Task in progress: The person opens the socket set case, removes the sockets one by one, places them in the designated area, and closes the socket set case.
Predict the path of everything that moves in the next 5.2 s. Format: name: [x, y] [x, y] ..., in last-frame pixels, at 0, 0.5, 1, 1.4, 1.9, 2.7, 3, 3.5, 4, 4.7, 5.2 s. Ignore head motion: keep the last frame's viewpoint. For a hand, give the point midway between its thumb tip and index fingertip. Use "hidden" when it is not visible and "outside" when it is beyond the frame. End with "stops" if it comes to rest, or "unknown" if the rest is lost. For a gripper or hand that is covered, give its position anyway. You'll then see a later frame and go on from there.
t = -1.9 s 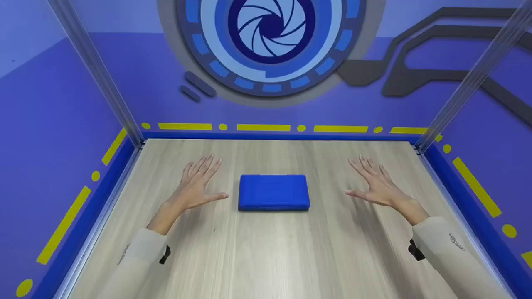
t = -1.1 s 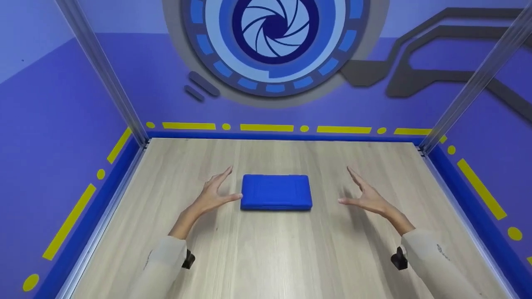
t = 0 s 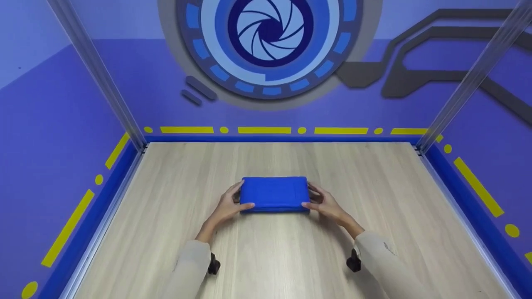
blue plastic socket set case: [275, 194] [276, 195] [279, 201] [281, 205] [282, 206] [281, 201] [283, 199] [283, 200] [284, 200] [282, 200] [281, 205]
left hand: [251, 194] [252, 197] [255, 206] [257, 210] [261, 211] [263, 208] [263, 205] [263, 207] [263, 208] [262, 209] [261, 214]
right hand: [308, 196] [308, 197] [312, 204] [315, 208] [317, 209] [308, 212] [291, 226] [289, 218] [289, 215] [310, 214] [317, 210]

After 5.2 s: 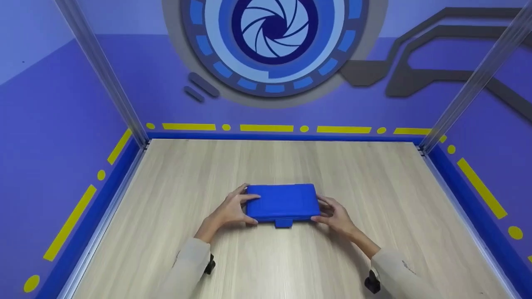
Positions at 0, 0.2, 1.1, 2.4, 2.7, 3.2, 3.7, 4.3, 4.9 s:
blue plastic socket set case: [283, 203] [282, 204] [283, 206] [283, 203] [283, 204] [283, 205] [277, 210] [272, 213] [271, 213]
left hand: [262, 212] [261, 213] [258, 202] [253, 212] [254, 214] [251, 216] [246, 221] [243, 224] [242, 223]
right hand: [318, 209] [317, 211] [318, 199] [313, 195] [313, 199] [316, 206] [313, 212] [308, 214] [305, 199]

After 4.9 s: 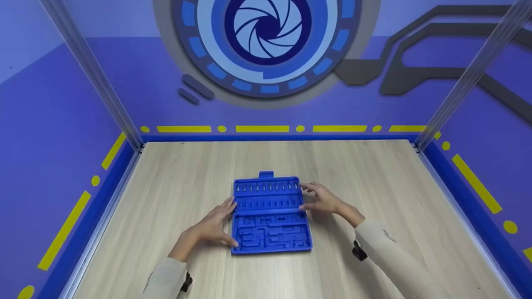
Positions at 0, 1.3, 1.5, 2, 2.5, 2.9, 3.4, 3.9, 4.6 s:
small silver socket bit: [238, 189] [238, 189] [242, 180] [241, 179] [240, 180] [239, 181] [239, 182] [250, 172] [292, 175]
right hand: [302, 199] [245, 188] [243, 188] [242, 189] [242, 189] [242, 189] [242, 190] [252, 181] [294, 178]

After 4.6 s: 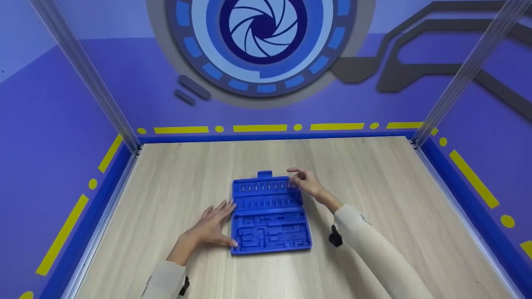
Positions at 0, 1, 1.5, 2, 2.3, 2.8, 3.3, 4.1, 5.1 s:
small silver socket bit: [290, 174] [318, 189] [313, 190] stops
right hand: [292, 177] [319, 192] [314, 194] [313, 192] [315, 190] [305, 187] [285, 188] [249, 188] [246, 189]

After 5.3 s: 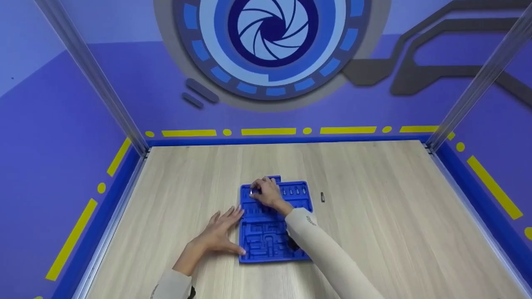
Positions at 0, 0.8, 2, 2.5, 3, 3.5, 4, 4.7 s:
small silver socket bit: [251, 194] [254, 188] [311, 182] [325, 188] [329, 192] [330, 195] stops
right hand: [254, 195] [256, 191] [312, 185] [326, 190] [330, 194] [331, 197] [331, 199] [321, 191]

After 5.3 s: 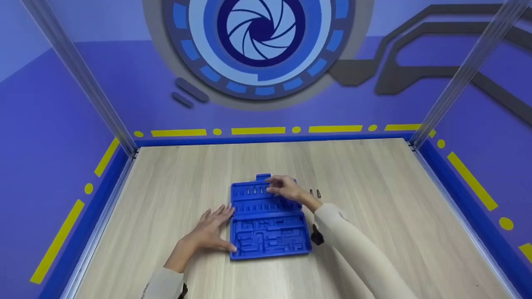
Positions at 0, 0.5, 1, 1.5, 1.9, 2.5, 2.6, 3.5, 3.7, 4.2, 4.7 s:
small silver socket bit: [249, 192] [249, 192] [249, 191] [248, 189] [247, 188] [257, 181] [263, 182] [313, 178] [318, 180] [331, 182] [332, 189]
right hand: [270, 188] [254, 191] [252, 192] [251, 192] [250, 194] [261, 187] [266, 186] [313, 181] [319, 183] [332, 186] [334, 191]

